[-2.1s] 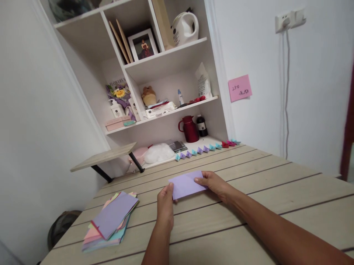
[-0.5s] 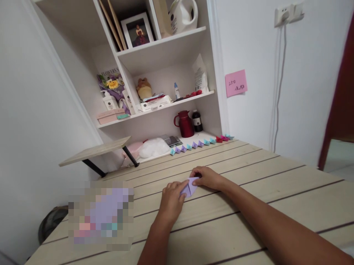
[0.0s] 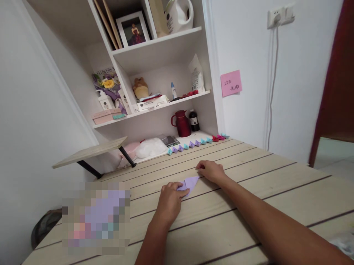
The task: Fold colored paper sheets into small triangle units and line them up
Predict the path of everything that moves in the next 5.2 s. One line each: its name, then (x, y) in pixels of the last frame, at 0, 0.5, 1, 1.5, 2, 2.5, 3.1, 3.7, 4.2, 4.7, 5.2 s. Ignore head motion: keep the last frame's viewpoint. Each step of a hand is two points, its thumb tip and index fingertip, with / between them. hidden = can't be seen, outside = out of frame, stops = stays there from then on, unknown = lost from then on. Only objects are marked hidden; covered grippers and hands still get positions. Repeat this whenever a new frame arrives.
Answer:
purple folded paper: (189, 185) (188, 186) (186, 184) (182, 184) (195, 191) (194, 183) (201, 195) (201, 193) (191, 185) stops
left hand: (178, 197)/(193, 191) (181, 196)/(194, 193) (190, 195)/(188, 182) (178, 181)/(180, 179) (185, 181)/(188, 199) (177, 180)/(185, 193) (179, 196)/(196, 189) (183, 199)/(193, 192) (181, 197)/(190, 189) stops
right hand: (199, 170)/(198, 171) (191, 182)/(195, 178) (187, 174)/(186, 169) (190, 161)/(185, 154) (183, 172)/(184, 174) (185, 174)/(187, 179) (192, 191)/(185, 180) (194, 186)/(189, 178) (193, 171)/(190, 175) (196, 187)/(185, 177) (197, 193)/(187, 187)

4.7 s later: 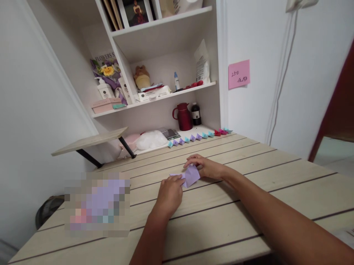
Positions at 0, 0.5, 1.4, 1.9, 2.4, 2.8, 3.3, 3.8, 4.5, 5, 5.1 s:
purple folded paper: (189, 177) (189, 179) (185, 176) (186, 176) (182, 177) (182, 176) (184, 171) (180, 168) (192, 178) (187, 173) (185, 171)
left hand: (181, 187)/(189, 181) (180, 186)/(189, 182) (179, 188)/(190, 181) (176, 189)/(190, 184) (174, 189)/(188, 184) (174, 188)/(188, 184) (172, 172)/(169, 169) (175, 172)/(176, 176) (185, 178)/(185, 186) (181, 174)/(181, 184) (179, 173)/(180, 183)
right hand: (196, 178)/(185, 169) (197, 185)/(187, 179) (188, 176)/(189, 173) (193, 161)/(192, 165) (186, 180)/(187, 174) (185, 179)/(185, 173) (182, 167)/(187, 169) (178, 168)/(181, 156) (182, 163)/(184, 163) (192, 149)/(189, 149) (191, 149)/(186, 152)

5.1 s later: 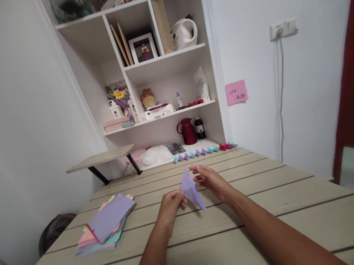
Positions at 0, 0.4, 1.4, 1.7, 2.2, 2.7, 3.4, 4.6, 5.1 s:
purple folded paper: (191, 190) (189, 190) (194, 195) (196, 199) (197, 207) (198, 210) (205, 215) (200, 204) (200, 204)
left hand: (185, 192)/(187, 203) (183, 192)/(185, 202) (188, 196)/(189, 203) (187, 198)/(188, 195) (186, 204)/(191, 194) (186, 205)/(196, 206) (193, 208)/(201, 206) (200, 218)/(198, 206) (197, 212)/(195, 202)
right hand: (196, 167)/(191, 170) (189, 180)/(188, 186) (195, 195)/(186, 183) (197, 200)/(195, 191) (200, 202)/(195, 196) (202, 204)/(195, 202) (204, 209)/(202, 207) (202, 197)/(197, 195) (215, 212)/(200, 202)

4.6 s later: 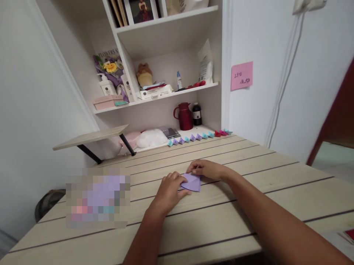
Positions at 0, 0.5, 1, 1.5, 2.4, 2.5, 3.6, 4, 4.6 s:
left hand: (190, 194)/(190, 184) (188, 189)/(187, 181) (185, 183)/(186, 183) (188, 179)/(185, 183) (181, 179)/(181, 182) (183, 181)/(182, 181) (184, 184)/(181, 186) (185, 184)/(181, 187) (184, 186)/(196, 176)
right hand: (194, 176)/(189, 174) (205, 189)/(191, 181) (194, 180)/(193, 179) (194, 185)/(194, 179) (195, 183)/(195, 178) (196, 185)/(193, 179) (196, 186)/(198, 180) (192, 178)/(199, 179) (195, 177)/(191, 170)

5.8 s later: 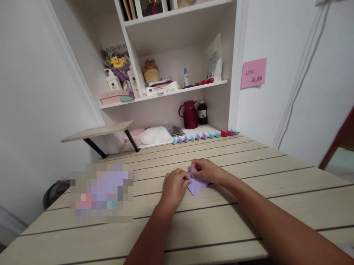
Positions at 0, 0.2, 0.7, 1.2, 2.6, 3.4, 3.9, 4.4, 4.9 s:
purple folded paper: (196, 184) (195, 185) (184, 169) (187, 170) (188, 180) stops
left hand: (189, 182)/(190, 181) (189, 180)/(187, 174) (183, 170)/(180, 175) (186, 173)/(184, 176) (187, 190)/(190, 181) (183, 186)/(181, 183) (181, 186)/(183, 181) (174, 182)/(183, 184) (181, 188)/(184, 187)
right hand: (193, 176)/(194, 174) (191, 177)/(192, 173) (187, 177)/(185, 167) (187, 176)/(187, 173) (200, 185)/(193, 181) (197, 186)/(196, 181) stops

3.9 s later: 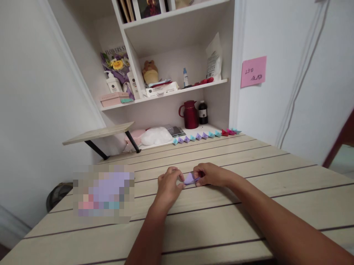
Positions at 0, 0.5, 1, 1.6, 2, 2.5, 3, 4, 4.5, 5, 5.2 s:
left hand: (183, 186)/(184, 182) (176, 183)/(185, 185) (183, 188)/(186, 187) (188, 181)/(184, 184) (187, 181)/(184, 185) (188, 181)/(184, 184) (188, 183)/(197, 179) (192, 185)/(194, 178) (188, 178)/(193, 177) (185, 175)/(191, 177) (184, 174)/(191, 175)
right hand: (199, 187)/(198, 182) (197, 186)/(200, 181) (197, 187)/(200, 181) (197, 187)/(200, 181) (196, 182)/(201, 181) (196, 181)/(196, 175) (197, 180)/(195, 175) (200, 183)/(193, 176) (193, 178)/(191, 175) (188, 179)/(187, 177) (191, 179)/(187, 176)

